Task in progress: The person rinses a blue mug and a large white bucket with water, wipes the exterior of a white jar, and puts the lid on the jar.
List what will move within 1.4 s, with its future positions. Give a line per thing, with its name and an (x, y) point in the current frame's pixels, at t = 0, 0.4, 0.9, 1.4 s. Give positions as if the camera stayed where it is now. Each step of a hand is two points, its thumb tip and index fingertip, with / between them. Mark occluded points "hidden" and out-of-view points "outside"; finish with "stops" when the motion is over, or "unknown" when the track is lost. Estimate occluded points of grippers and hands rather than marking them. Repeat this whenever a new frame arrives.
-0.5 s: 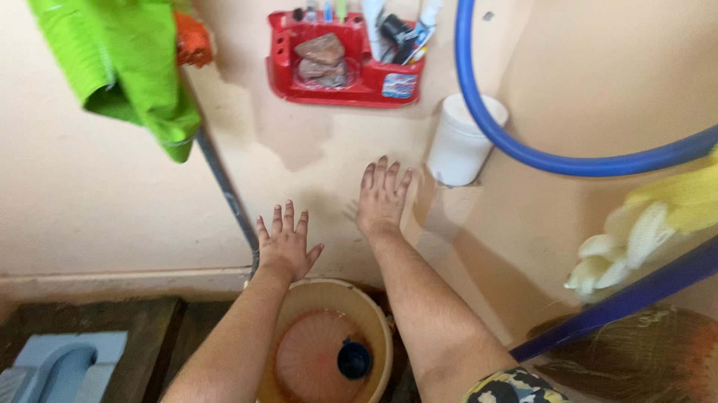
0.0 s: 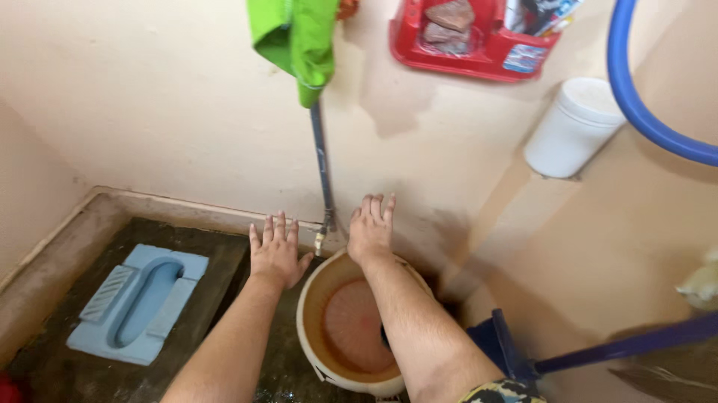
left hand: (310, 255)/(292, 219) (266, 287)/(244, 251) (207, 309)/(175, 284) (206, 313)/(177, 284)
right hand: (361, 231)/(365, 210) (322, 266)/(323, 238) (269, 235)/(258, 254) (265, 233)/(253, 250)

